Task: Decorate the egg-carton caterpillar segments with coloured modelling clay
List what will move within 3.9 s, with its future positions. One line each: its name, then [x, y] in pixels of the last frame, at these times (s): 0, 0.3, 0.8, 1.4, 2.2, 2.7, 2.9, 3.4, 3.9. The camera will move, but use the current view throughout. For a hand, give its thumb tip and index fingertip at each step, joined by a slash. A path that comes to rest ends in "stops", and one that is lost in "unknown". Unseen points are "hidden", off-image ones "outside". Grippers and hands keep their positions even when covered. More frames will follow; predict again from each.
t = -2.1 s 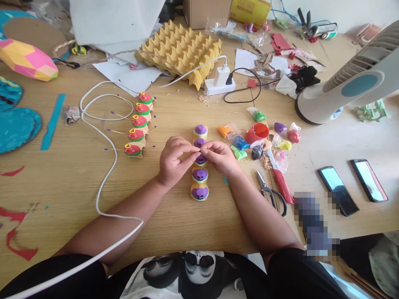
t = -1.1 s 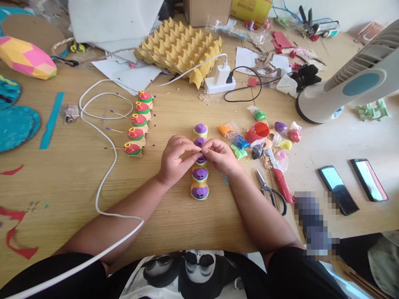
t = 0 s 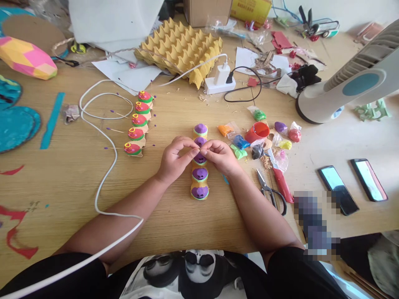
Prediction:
left hand: [198, 149]/[197, 149] [198, 148]/[196, 148] [198, 148]/[196, 149] [193, 143]/[198, 137] [195, 147]/[201, 139] stops
right hand: [201, 152]/[202, 152] [202, 148]/[201, 151] [200, 152]/[201, 151] [204, 142]/[204, 143] [203, 147]/[203, 147] [203, 144]/[204, 145] [205, 141]/[206, 144] [204, 148]/[204, 146] [204, 149]/[204, 148]

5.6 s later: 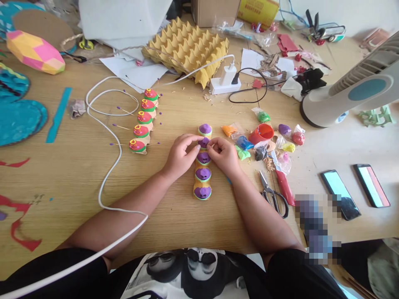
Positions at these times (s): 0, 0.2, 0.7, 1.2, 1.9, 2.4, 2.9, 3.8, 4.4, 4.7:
left hand: [199, 145]/[204, 140] [199, 145]/[205, 140] [200, 146]/[204, 140] [199, 145]/[204, 139] [200, 148]/[207, 140] [200, 147]/[207, 141] [200, 148]/[208, 141] [206, 150]/[205, 145] [200, 145]/[199, 146] [190, 139]/[193, 138]
right hand: [208, 148]/[207, 149] [208, 147]/[208, 148] [207, 148]/[207, 148] [207, 148]/[209, 150] [207, 150]/[208, 150] [208, 151]/[209, 149] [211, 149]/[211, 148] [206, 147]/[207, 149] [223, 136]/[213, 139] [234, 129]/[226, 133]

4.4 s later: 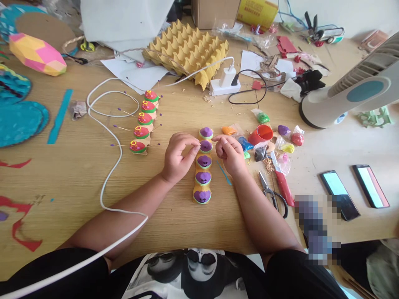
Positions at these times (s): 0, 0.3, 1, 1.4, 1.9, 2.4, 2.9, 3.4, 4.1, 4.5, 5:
blue plastic sculpting tool: [224, 173] [224, 173] [224, 173] [224, 173] [224, 173] [225, 172] [233, 158] [223, 147] stops
left hand: [199, 146]/[199, 147] [190, 140]/[193, 139] [196, 142]/[196, 142] [194, 141]/[195, 141] [196, 141]/[197, 142] [200, 144]/[200, 145] stops
right hand: [222, 137]/[213, 140] [233, 131]/[225, 134] [222, 133]/[218, 138] [226, 132]/[222, 136] [221, 165]/[224, 164] [230, 175]/[230, 177] [233, 156]/[236, 155] [226, 138]/[227, 146] [220, 140]/[225, 145] stops

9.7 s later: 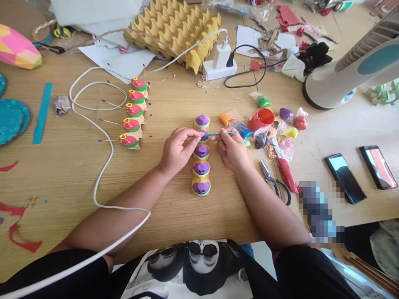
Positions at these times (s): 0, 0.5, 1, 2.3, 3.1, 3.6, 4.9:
right hand: [220, 125]/[226, 133] [221, 127]/[224, 133] [218, 130]/[221, 134] [219, 133]/[221, 135] [219, 135]/[221, 135] stops

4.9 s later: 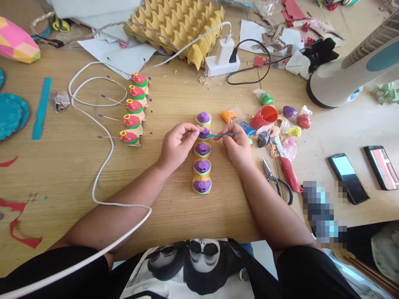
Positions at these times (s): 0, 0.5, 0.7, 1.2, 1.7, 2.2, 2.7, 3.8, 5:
blue plastic sculpting tool: [222, 135] [220, 135] [220, 135] [224, 137] [226, 137] hidden hidden [224, 151] [224, 151]
left hand: [200, 131]/[199, 131] [201, 131]/[199, 132] [201, 132]/[199, 131] [199, 131]/[199, 131] [198, 132]/[198, 131] [205, 140]/[205, 140] [189, 127]/[189, 126] [212, 144]/[211, 144] [212, 189]/[211, 184]
right hand: [220, 135]/[223, 133] [219, 135]/[223, 134] [219, 134]/[223, 133] [224, 139]/[225, 135] [246, 125]/[250, 114] [265, 118]/[231, 107] [225, 135]/[230, 119] [277, 149]/[276, 154] [209, 182]/[216, 190]

